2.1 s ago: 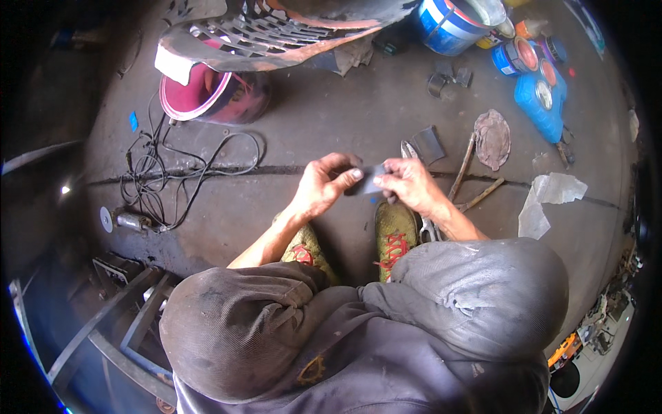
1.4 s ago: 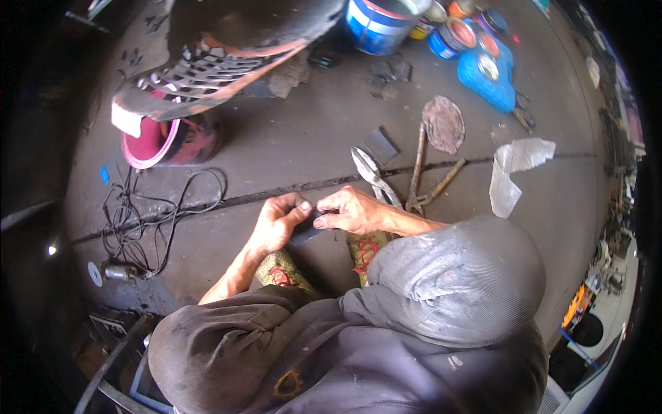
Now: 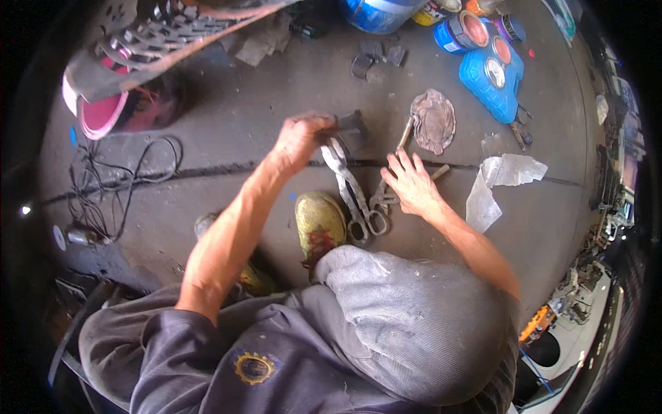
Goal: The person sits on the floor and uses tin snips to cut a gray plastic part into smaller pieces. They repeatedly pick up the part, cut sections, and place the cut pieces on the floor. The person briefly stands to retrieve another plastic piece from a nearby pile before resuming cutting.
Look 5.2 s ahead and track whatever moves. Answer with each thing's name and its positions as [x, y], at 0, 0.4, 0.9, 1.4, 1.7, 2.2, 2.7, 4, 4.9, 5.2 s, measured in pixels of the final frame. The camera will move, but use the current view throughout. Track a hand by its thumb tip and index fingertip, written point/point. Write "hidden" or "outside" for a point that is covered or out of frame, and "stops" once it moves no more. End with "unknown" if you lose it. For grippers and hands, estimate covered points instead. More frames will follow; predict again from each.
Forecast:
flat gray rectangular plastic piece: [344, 124] [338, 128] [349, 119] [374, 187] [368, 167] [355, 130] [342, 97] [348, 102] [337, 106] [342, 125]
tongue-and-groove pliers: [398, 176] [415, 201] [407, 216] [406, 138] [407, 129] [391, 142] [380, 181] [367, 164] [359, 162] [370, 172]
left hand: [328, 120]/[331, 114] [326, 125]/[324, 109] [335, 125]/[337, 104] [372, 153]/[382, 167] [369, 153]/[368, 163] [383, 178]/[381, 164] [333, 93]/[342, 93] [342, 97]/[348, 98] [319, 91]/[334, 107] [350, 132]/[346, 119]
right hand: [406, 195]/[387, 170] [421, 218]/[424, 184] [431, 235]/[399, 213] [422, 158]/[404, 139] [427, 138]/[418, 136] [392, 142]/[379, 133] [379, 196]/[376, 179] [371, 179]/[375, 157] [369, 177]/[354, 164] [371, 188]/[358, 178]

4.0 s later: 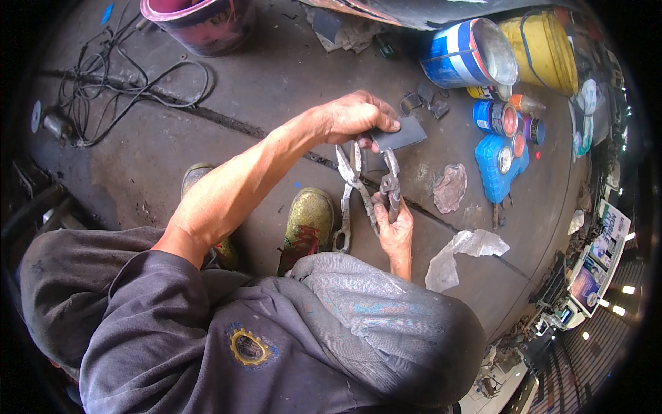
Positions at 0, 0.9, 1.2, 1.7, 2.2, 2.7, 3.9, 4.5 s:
flat gray rectangular plastic piece: [398, 134] [376, 129] [374, 147] [363, 177] [355, 181] [367, 175] hidden [390, 157]
tongue-and-groove pliers: [392, 191] [385, 186] [379, 197] [365, 222] [360, 223] [370, 219] [377, 218] [378, 207]
left hand: [398, 127]/[397, 129] [370, 108]/[372, 128] [380, 157]/[378, 144] [362, 185]/[365, 178] [350, 194]/[352, 180] [364, 188]/[367, 175] [362, 186]/[367, 179] [387, 158]/[387, 159]
right hand: [376, 204]/[384, 186] [377, 202]/[365, 185] [372, 211]/[360, 198] [361, 236]/[345, 227] [352, 240]/[342, 233] [364, 236]/[353, 228] [369, 233]/[361, 223] [369, 225]/[365, 224]

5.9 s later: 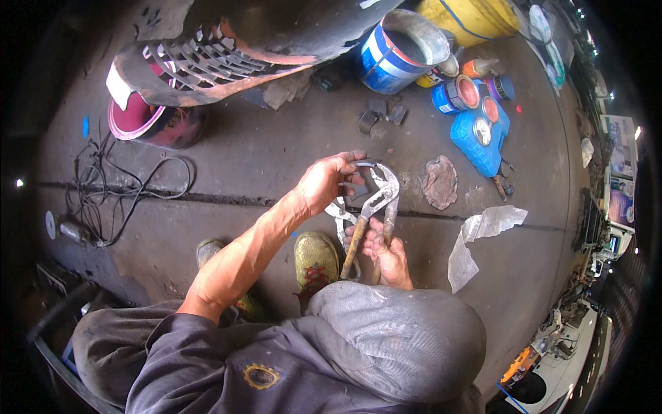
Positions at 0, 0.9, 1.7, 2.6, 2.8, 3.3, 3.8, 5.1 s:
flat gray rectangular plastic piece: [359, 165] [355, 145] [348, 160] [320, 158] [314, 161] [314, 149] [341, 145] [350, 169]
tongue-and-groove pliers: [376, 214] [376, 212] [374, 213] [393, 203] [406, 196] [405, 202] stops
small curved gray plastic piece: [367, 122] [367, 122] [367, 122] [367, 122] [367, 122] [362, 123] [373, 164] [368, 179]
left hand: [349, 168]/[361, 158] [350, 156]/[357, 138] [345, 160]/[349, 152] [325, 161]/[315, 152] [321, 166]/[312, 159] [317, 155]/[318, 146] [353, 159]/[350, 134] [361, 184]/[358, 166]
right hand: [378, 236]/[365, 217] [367, 238]/[368, 218] [362, 237]/[366, 218] [382, 217]/[393, 207] [397, 212]/[412, 199] [370, 123]/[368, 119] [394, 153]/[394, 145] [367, 184]/[371, 179]

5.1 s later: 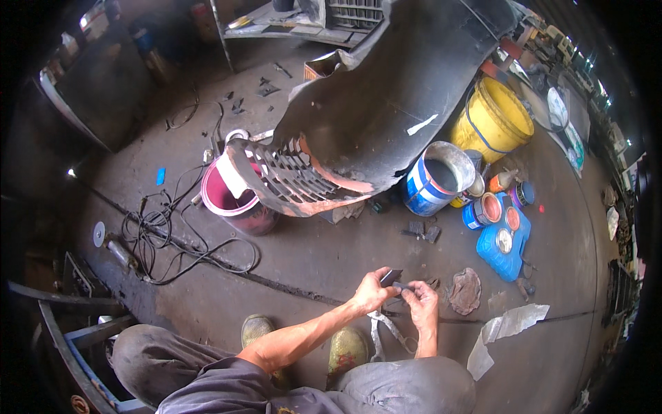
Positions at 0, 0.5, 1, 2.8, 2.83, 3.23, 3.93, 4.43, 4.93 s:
flat gray rectangular plastic piece: [391, 277] [364, 270] [379, 258] hidden hidden hidden hidden hidden hidden
left hand: [398, 290]/[397, 276] [367, 277]/[367, 277] [376, 266]/[375, 254] [274, 383]/[277, 374] [281, 391]/[282, 382] outside [91, 363]/[109, 355] [86, 124]/[89, 152] [134, 44]/[125, 58]
right hand: [403, 291]/[406, 286] [399, 286]/[401, 279] [398, 285]/[402, 277] [396, 344]/[397, 320] [396, 355]/[398, 329] [366, 396]/[402, 366] [85, 150]/[149, 115] outside outside

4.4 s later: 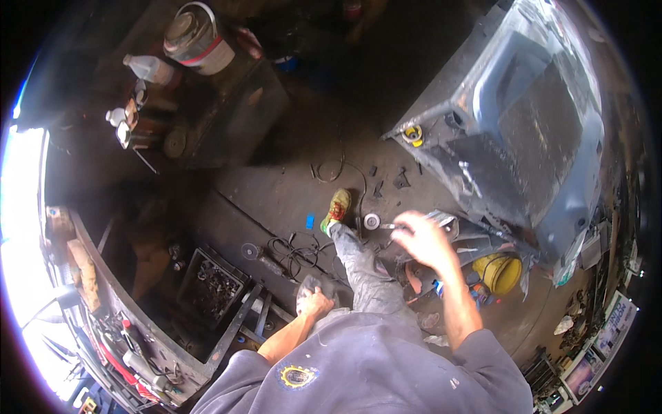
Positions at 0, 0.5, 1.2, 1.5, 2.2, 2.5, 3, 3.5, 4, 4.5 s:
long gray plastic housing: hidden hidden [503, 63] [503, 63] [503, 63] [502, 75] [471, 26] outside [462, 2] [455, 4]
left hand: [333, 300]/[315, 288] [327, 191]/[300, 167] [310, 153]/[286, 131] [313, 123]/[292, 103] [354, 59]/[333, 56] [386, 5]/[372, 8] outside/[426, 1] outside outside outside/[449, 0]
right hand: [397, 231]/[401, 230] [446, 71]/[456, 65] [456, 99]/[459, 91] [423, 65]/[433, 62] [463, 49]/[468, 60] [506, 74]/[509, 89] [470, 43]/[472, 41] [450, 17]/[450, 14] [447, 24]/[449, 22] [442, 23]/[440, 26]

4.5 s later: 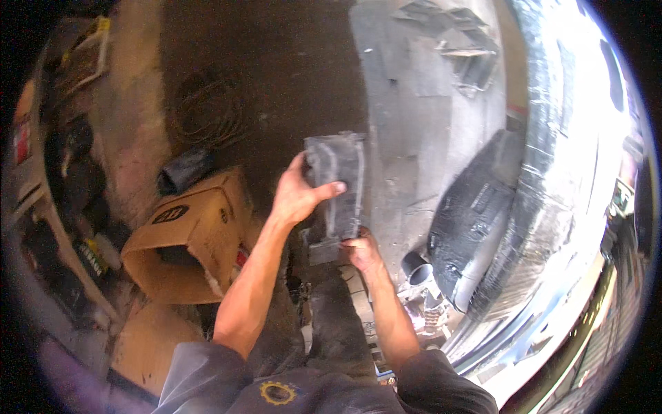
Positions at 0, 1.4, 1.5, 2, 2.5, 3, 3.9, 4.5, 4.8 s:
long gray plastic housing: [335, 191] [321, 215] [321, 215] [348, 195] [428, 138] [434, 132] stops
large irregular gray plastic part: [455, 43] [455, 43] [455, 43] [455, 43] [455, 43] [451, 43] [449, 66] [445, 77] [440, 46]
left hand: [342, 190]/[309, 154] [310, 187]/[313, 183] [313, 189]/[314, 184] [307, 189]/[295, 180] [283, 203]/[274, 199] [259, 186]/[255, 187] [278, 150]/[271, 155] [263, 169]/[259, 171] [267, 165]/[255, 168]
right hand: [346, 239]/[342, 221] [335, 212]/[339, 198] [335, 212]/[338, 197] [363, 189]/[378, 184] [437, 128]/[444, 130] [406, 18]/[422, 19] [396, 65]/[399, 58] [383, 72]/[387, 65] [391, 42]/[392, 36]

